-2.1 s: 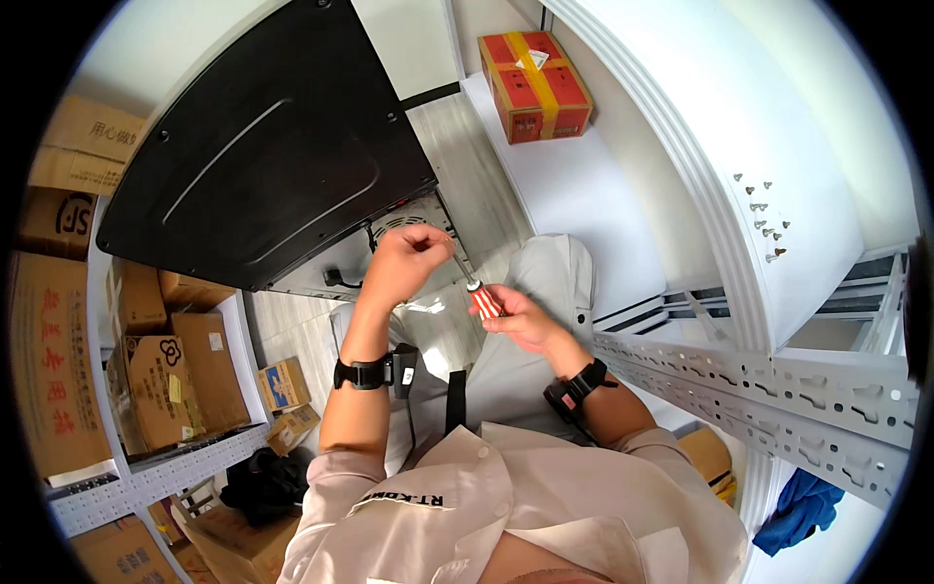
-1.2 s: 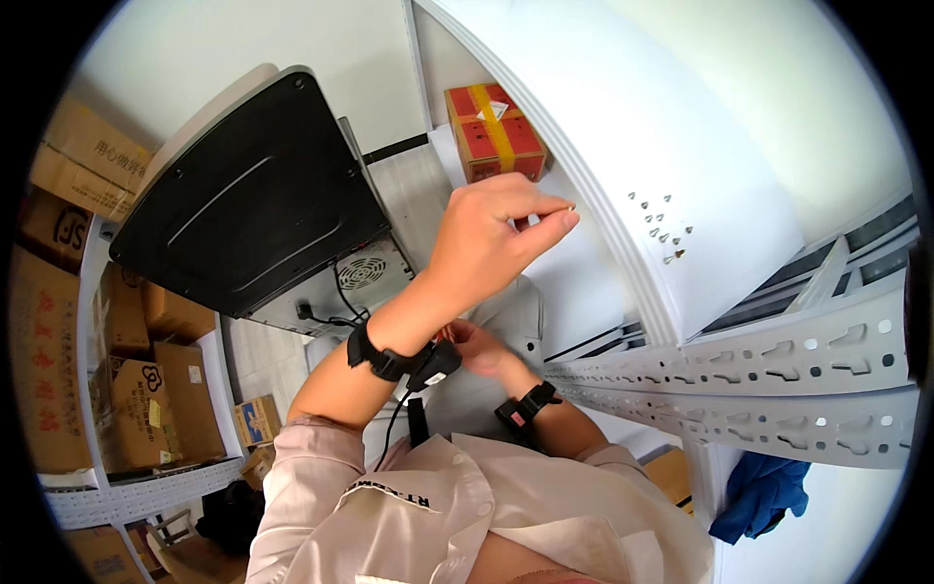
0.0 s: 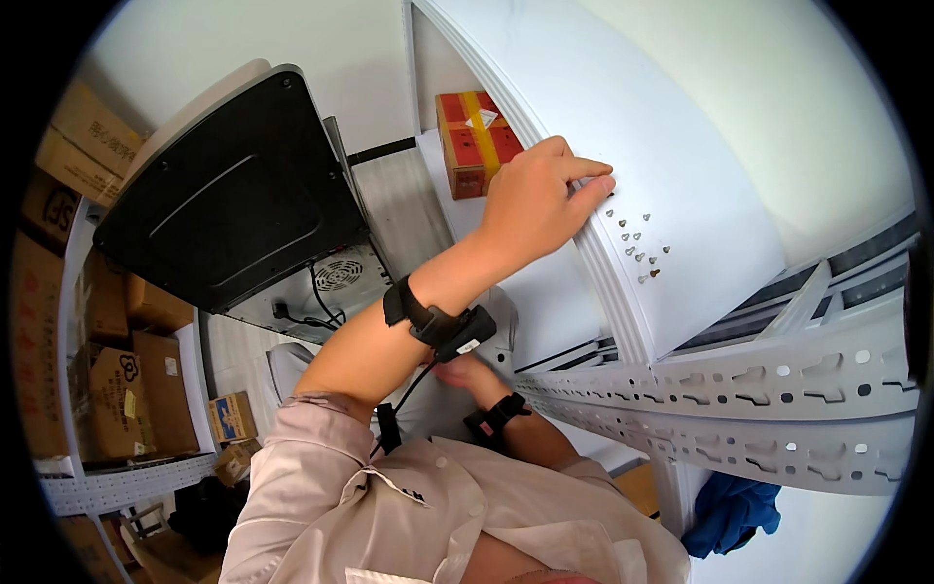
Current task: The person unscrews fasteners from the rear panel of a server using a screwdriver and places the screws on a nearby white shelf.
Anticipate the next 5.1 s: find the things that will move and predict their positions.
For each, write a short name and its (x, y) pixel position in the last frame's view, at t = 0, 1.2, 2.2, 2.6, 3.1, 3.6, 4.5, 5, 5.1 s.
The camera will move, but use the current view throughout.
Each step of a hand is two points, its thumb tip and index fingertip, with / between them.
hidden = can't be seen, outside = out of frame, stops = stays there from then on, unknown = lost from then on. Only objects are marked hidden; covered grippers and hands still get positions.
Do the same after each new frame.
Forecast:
red and white flag-pattern screwdriver: hidden (414, 343) hidden hidden (405, 325) (394, 317) stops
left hand: (605, 187)/(603, 174) (603, 186)/(596, 182) (597, 194)/(595, 190) (584, 194)/(587, 173) (374, 338)/(384, 316) (376, 302)/(371, 289) (384, 286)/(372, 261) stops
right hand: (418, 351)/(414, 336) (414, 356)/(405, 334) (440, 345)/(427, 335) (441, 343)/(423, 327) (406, 344)/(397, 324) (396, 333)/(388, 323) (397, 324)/(384, 316) stops

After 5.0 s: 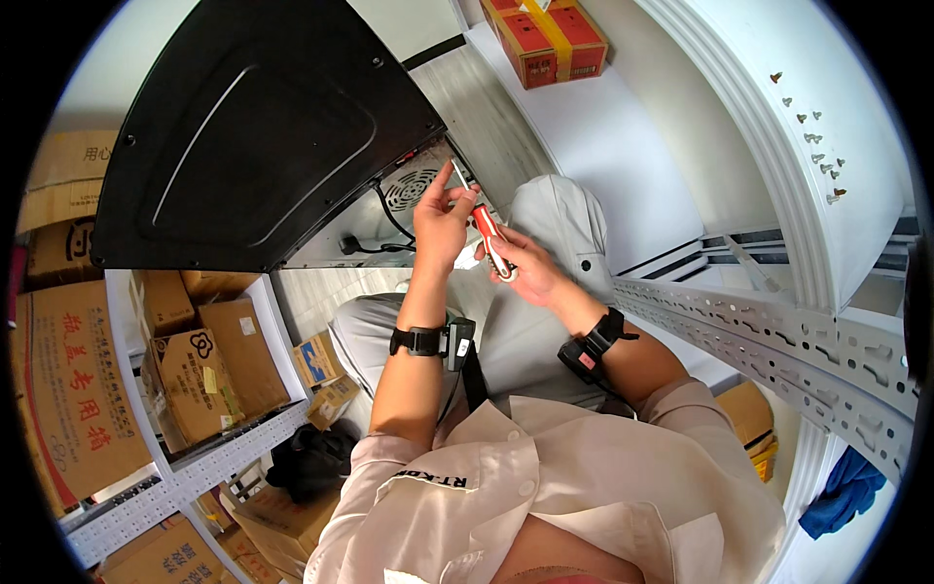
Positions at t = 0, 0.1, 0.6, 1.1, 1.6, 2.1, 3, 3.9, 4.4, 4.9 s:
left hand: (469, 193)/(449, 165) (470, 192)/(449, 164) (495, 204)/(483, 198) (485, 209)/(481, 193) (492, 216)/(484, 201) (476, 213)/(479, 194) (501, 225)/(487, 202) (502, 227)/(489, 204) (495, 224)/(487, 200) (504, 223)/(492, 203)
right hand: (495, 236)/(476, 228) (497, 234)/(476, 228) (500, 232)/(480, 228) (520, 224)/(486, 232) (489, 260)/(481, 240) (501, 252)/(479, 256) (495, 263)/(485, 237) (504, 255)/(493, 238) (512, 248)/(487, 238) (515, 239)/(495, 228)

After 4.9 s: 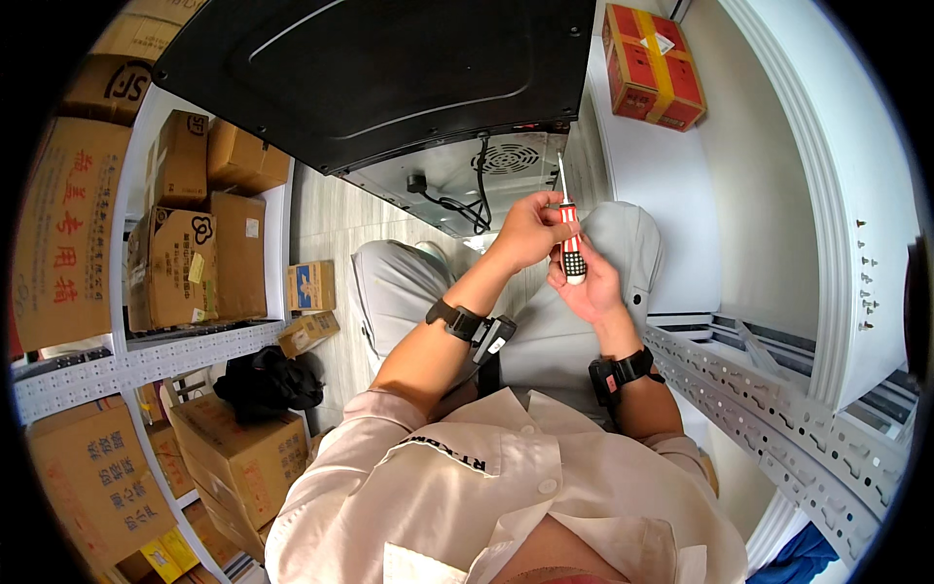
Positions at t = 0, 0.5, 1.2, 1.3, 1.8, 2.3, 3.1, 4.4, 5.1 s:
red and white flag-pattern screwdriver: (569, 223) (565, 228) (565, 228) (566, 228) (567, 232) (564, 237) (568, 249) (626, 275) hidden
small metal screw: (559, 152) (558, 157) (556, 153) (557, 153) (554, 159) (551, 166) (569, 176) (854, 254) hidden
left hand: (575, 227)/(567, 204) (555, 168)/(559, 165) (553, 152)/(557, 160) (553, 153)/(557, 160) (551, 159)/(553, 166) (549, 161)/(552, 167) (563, 176)/(564, 174) (848, 262)/(846, 247) (849, 268)/(847, 243)
right hand: (580, 245)/(564, 228) (577, 250)/(554, 236) (575, 253)/(556, 234) (575, 253)/(556, 235) (582, 257)/(557, 241) (578, 261)/(553, 246) (576, 270)/(553, 255) (628, 282)/(612, 261) (632, 284)/(616, 258)

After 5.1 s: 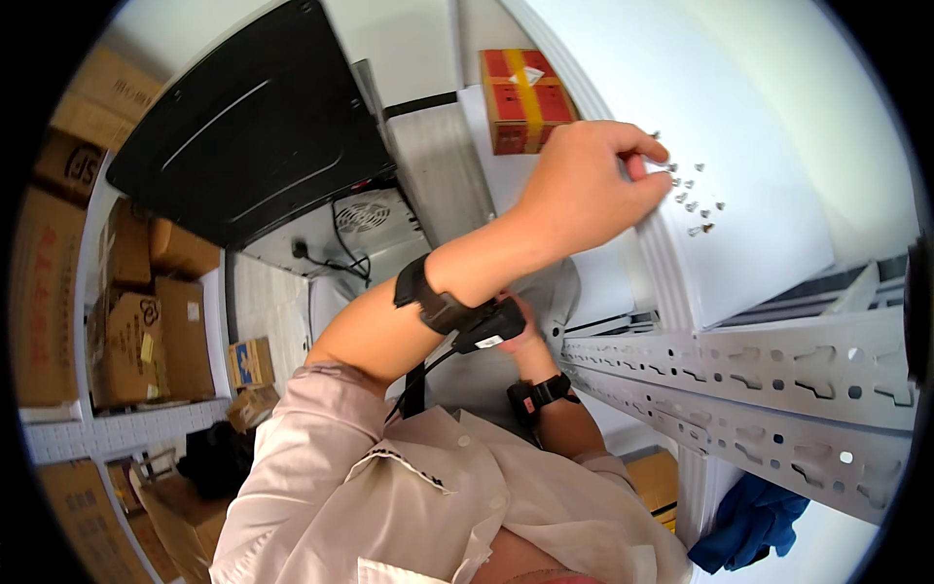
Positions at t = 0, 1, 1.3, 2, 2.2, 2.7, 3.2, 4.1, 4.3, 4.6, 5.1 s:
red and white flag-pattern screwdriver: hidden (406, 290) (339, 305) (292, 311) (291, 308) (295, 305) (296, 304) (298, 303) (293, 306) stops
left hand: (657, 183)/(653, 164) (307, 306)/(308, 296) (299, 293)/(306, 285) (276, 278)/(279, 260) (277, 274)/(281, 257) (283, 271)/(285, 255) (281, 271)/(284, 255) (286, 274)/(294, 270) (285, 274)/(292, 271) (279, 276)/(290, 271) (287, 287)/(293, 276)
right hand: (495, 298)/(478, 279) (416, 304)/(403, 303) (346, 321)/(341, 319) (292, 329)/(290, 328) (290, 325)/(290, 327) (293, 322)/(292, 323) (295, 321)/(296, 321) (287, 333)/(299, 317) (285, 335)/(295, 323) (281, 340)/(283, 331) (281, 343)/(289, 330)

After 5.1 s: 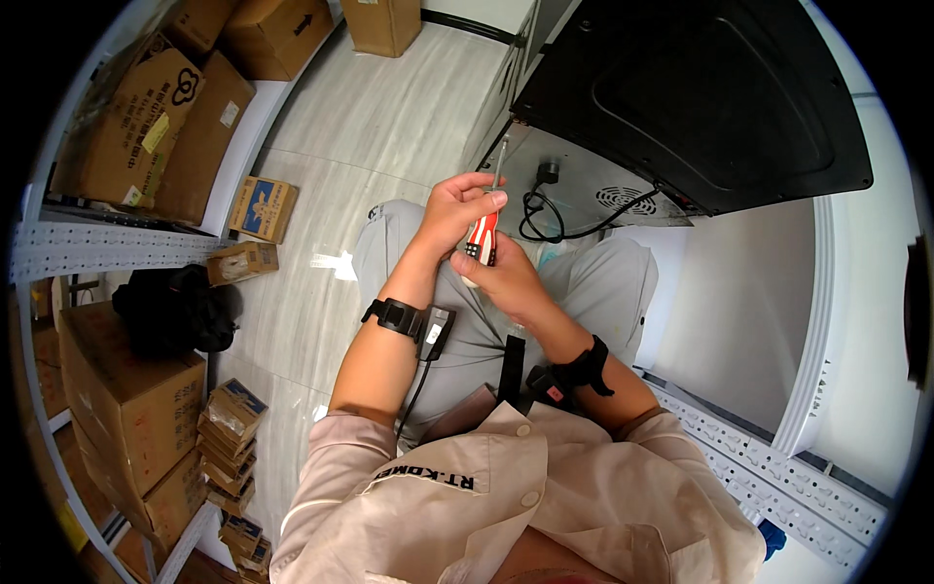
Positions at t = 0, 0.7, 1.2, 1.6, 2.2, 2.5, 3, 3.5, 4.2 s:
left hand: (501, 194)/(501, 181) (496, 202)/(500, 187) (490, 202)/(489, 192) (483, 197)/(499, 190) (496, 206)/(485, 190) (485, 200)/(479, 191) (494, 198)/(481, 188) (498, 198)/(489, 192) (482, 184)/(484, 178)

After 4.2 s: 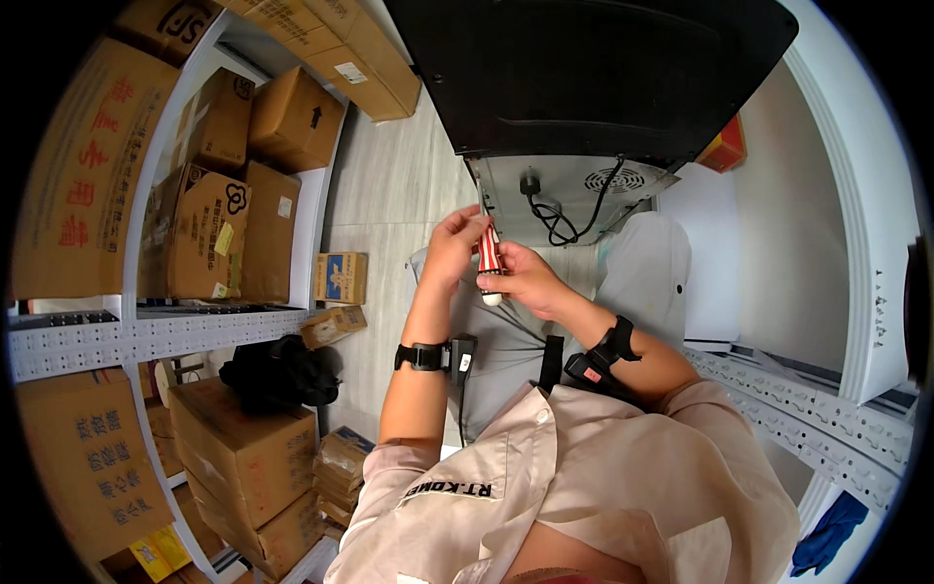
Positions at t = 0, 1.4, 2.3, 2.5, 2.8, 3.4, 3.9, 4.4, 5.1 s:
left hand: (477, 215)/(482, 208) (465, 177)/(479, 183) (473, 177)/(475, 186) (472, 176)/(475, 186) (471, 176)/(477, 186) stops
right hand: (480, 279)/(477, 261) (475, 280)/(487, 258) (473, 280)/(488, 243) (477, 265)/(484, 253) (499, 257)/(484, 243) (479, 262)/(491, 237) (489, 255)/(483, 244) (484, 262)/(485, 243) (487, 260)/(497, 240)

